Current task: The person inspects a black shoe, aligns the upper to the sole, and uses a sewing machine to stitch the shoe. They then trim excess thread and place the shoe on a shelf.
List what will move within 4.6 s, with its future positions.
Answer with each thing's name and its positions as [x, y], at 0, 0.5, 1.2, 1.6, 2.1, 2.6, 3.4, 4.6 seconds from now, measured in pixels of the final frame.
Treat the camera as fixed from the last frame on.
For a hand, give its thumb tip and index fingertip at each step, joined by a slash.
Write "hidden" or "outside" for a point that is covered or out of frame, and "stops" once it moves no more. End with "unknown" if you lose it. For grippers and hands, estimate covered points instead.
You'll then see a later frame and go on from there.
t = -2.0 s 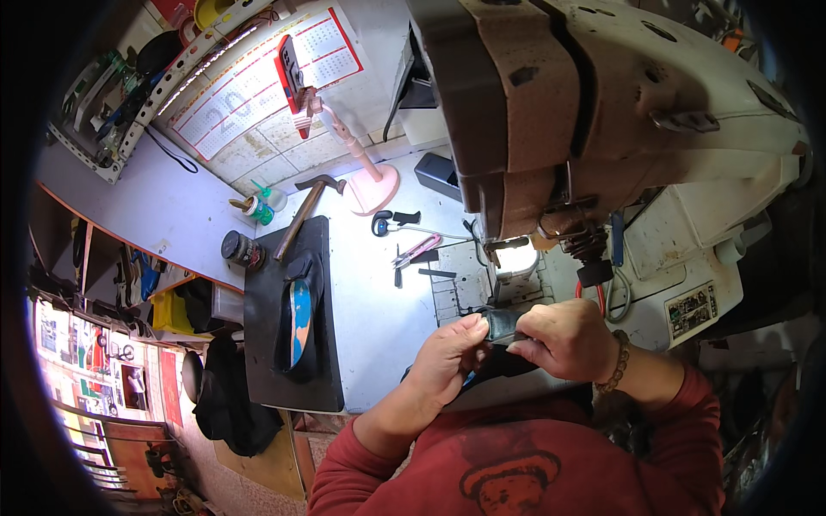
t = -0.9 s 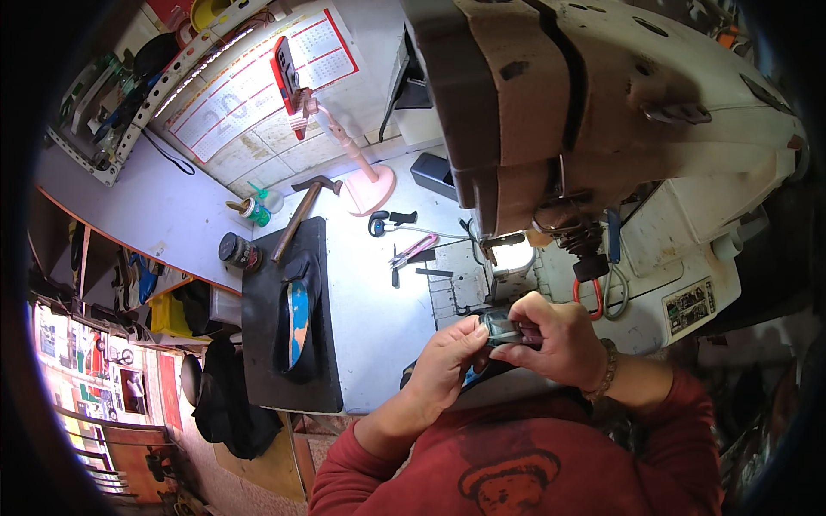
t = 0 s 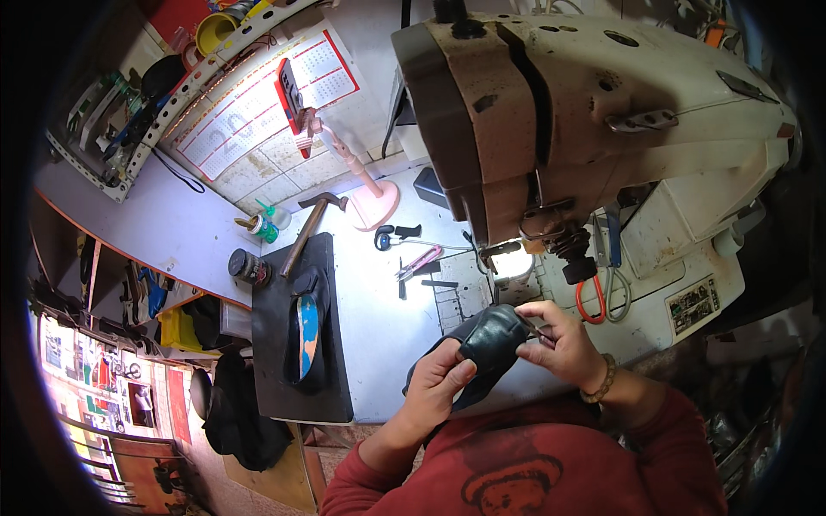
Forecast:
black flat shoe with blue insole: [483, 351] [467, 350] [432, 348] [447, 342] [464, 348] [472, 342] [448, 354] [400, 390]
pink thread snips: [541, 335] [526, 337] [488, 329] [503, 328] [498, 333] [514, 316] [514, 328] [513, 340]
left hand: [469, 363]/[483, 353] [447, 351]/[435, 338] [403, 333]/[382, 316] [439, 323]/[452, 317] [459, 329]/[474, 328] [466, 342]/[473, 325] [397, 361]/[385, 347] [429, 418]/[375, 353]
right hand: [513, 351]/[517, 312] [497, 366]/[505, 313] [462, 353]/[470, 311] [485, 341]/[492, 308] [496, 346]/[512, 333] [506, 330]/[517, 314] [507, 343]/[507, 314] [501, 366]/[490, 342]

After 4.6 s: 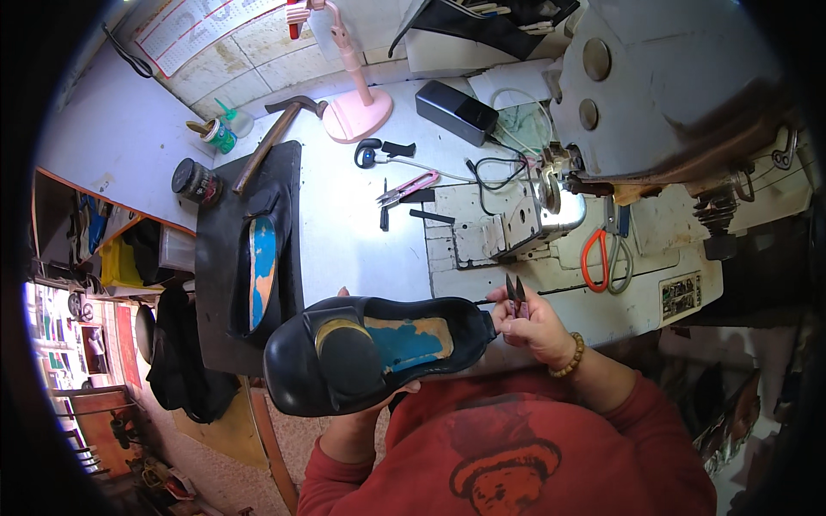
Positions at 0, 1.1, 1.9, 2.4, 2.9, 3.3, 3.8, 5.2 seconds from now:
black flat shoe with blue insole: [381, 350] [379, 376] [385, 382] [440, 363] [473, 332] [470, 323] [454, 320] [348, 320]
pink thread snips: [518, 298] [525, 303] [523, 332] [494, 340] hidden hidden hidden [558, 284]
left hand: [422, 390]/[349, 300] [320, 302]/[389, 325] [325, 303]/[394, 321] [418, 309]/[430, 298] [472, 345]/[446, 267] [471, 341]/[444, 265] [455, 327]/[427, 265] [386, 350]/[364, 311]
right hand: [502, 327]/[489, 296] [501, 332]/[494, 296] [507, 343]/[494, 324] [502, 340]/[498, 333] [471, 336]/[463, 336] [475, 337]/[466, 336] [484, 335]/[475, 325] outside

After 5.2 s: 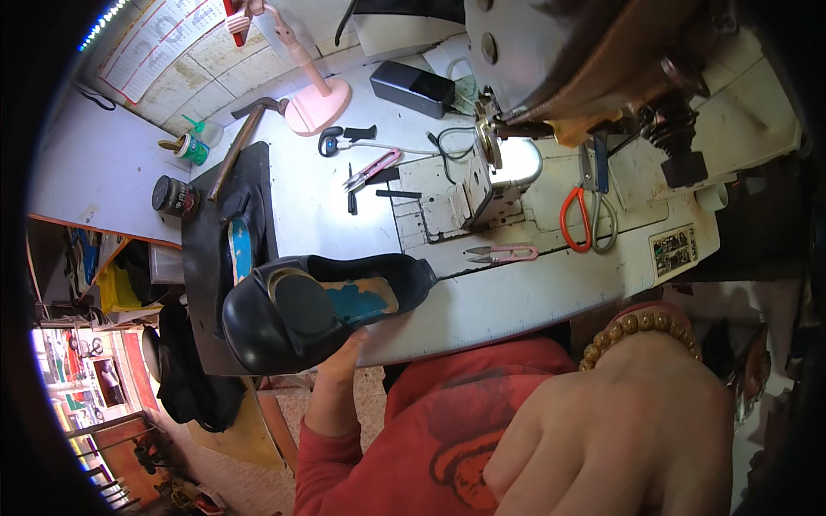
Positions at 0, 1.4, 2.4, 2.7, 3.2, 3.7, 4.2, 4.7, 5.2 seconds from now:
black flat shoe with blue insole: [325, 307] [404, 315] [358, 319] [359, 322] [355, 330] [362, 341] [361, 344] [366, 356] [368, 365]
left hand: [364, 332]/[341, 296] [441, 315]/[451, 278] [444, 251]/[457, 226] [460, 255]/[469, 231] [465, 261]/[468, 240] [469, 267]/[474, 245] [468, 269]/[472, 249] [469, 282]/[472, 261] [467, 282]/[471, 259]
right hand: outside [485, 268]/[480, 274] [450, 250]/[450, 252] [466, 267]/[460, 266] [472, 277]/[466, 276] [473, 280]/[464, 278] [477, 285]/[463, 280] [476, 299]/[460, 294] [474, 300]/[457, 292]

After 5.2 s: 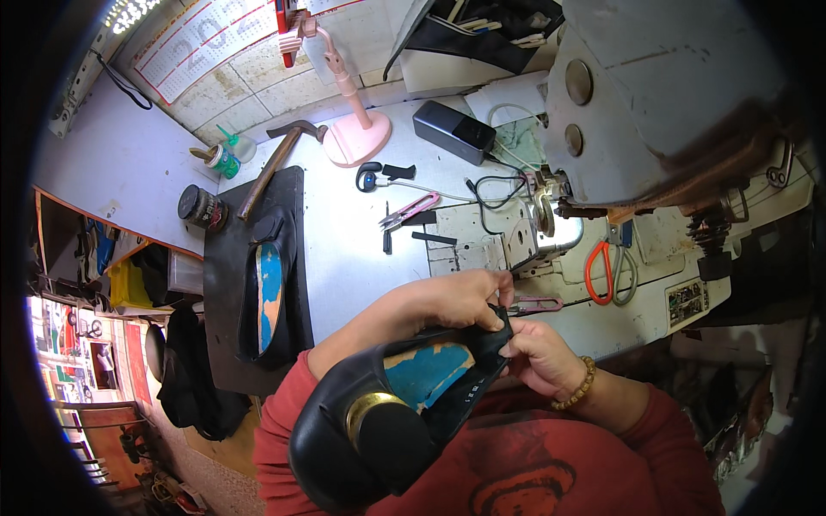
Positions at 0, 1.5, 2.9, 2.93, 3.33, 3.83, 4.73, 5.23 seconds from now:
black flat shoe with blue insole: [394, 402] [391, 397] [375, 393] [375, 393] [381, 395] [392, 358] [388, 327] [388, 329]
left hand: [497, 330]/[501, 308] [500, 326]/[502, 302] [460, 304]/[463, 287] [460, 304]/[464, 287] [465, 304]/[467, 288] [348, 253]/[376, 242] [466, 365]/[460, 360] [466, 379]/[456, 366]
right hand: [503, 348]/[487, 339] [500, 334]/[488, 334] [489, 345]/[472, 343] [490, 344]/[473, 343] [490, 336]/[478, 343] [475, 338]/[472, 345] [482, 339]/[460, 331] [485, 358]/[469, 350]

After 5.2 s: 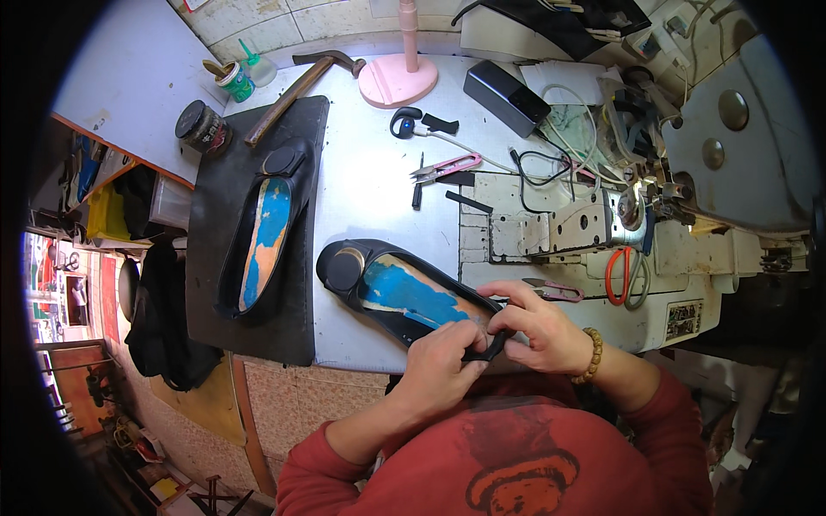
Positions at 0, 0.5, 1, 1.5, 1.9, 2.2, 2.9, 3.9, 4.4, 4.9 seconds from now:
black flat shoe with blue insole: [407, 294] [410, 294] [414, 295] [414, 294] [430, 276] stops
left hand: [483, 361]/[477, 346] [480, 361]/[475, 343] [480, 359]/[468, 350] [474, 357]/[471, 351] [469, 361]/[472, 365] [466, 361]/[472, 360] [468, 358]/[471, 362] [464, 353]/[467, 356] stops
right hand: [508, 340]/[495, 330] [506, 341]/[495, 330] [509, 339]/[497, 328] [510, 345]/[499, 329] [502, 353]/[500, 347] stops

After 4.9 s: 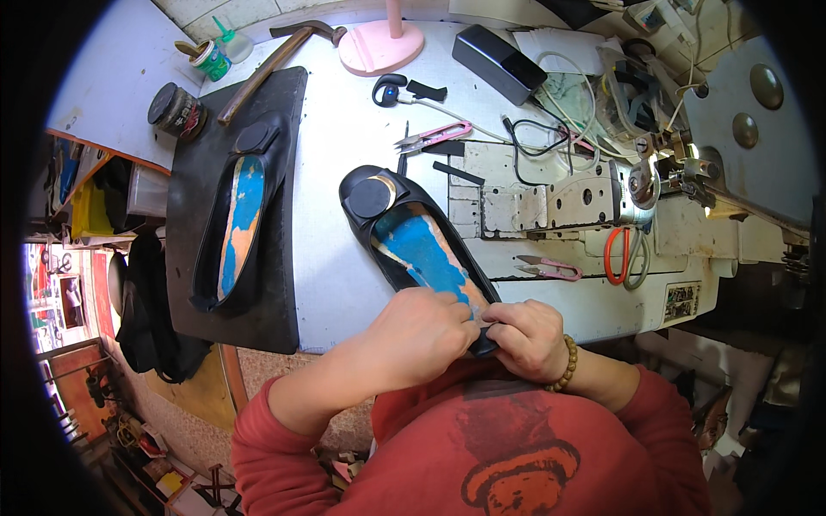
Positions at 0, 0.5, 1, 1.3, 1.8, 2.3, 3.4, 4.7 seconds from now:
black flat shoe with blue insole: [417, 253] [418, 256] [418, 254] [413, 255] [403, 279] [225, 275] [204, 169] [204, 169]
black flat shoe with blue insole: [240, 218] [240, 218] [240, 218] [240, 218] [240, 218] [72, 328] [297, 285] [357, 385]
left hand: [455, 342]/[454, 339] [439, 332]/[443, 324] [459, 349]/[456, 335] [449, 365]/[447, 345] [310, 296]/[274, 272] [38, 264]/[56, 321] [262, 370]/[286, 254] unknown
right hand: [494, 333]/[497, 332] [495, 333]/[495, 330] [494, 341]/[499, 330] [481, 350]/[489, 331] [472, 367]/[479, 350] [293, 353]/[285, 332] [456, 210]/[413, 258] [485, 290]/[451, 288]

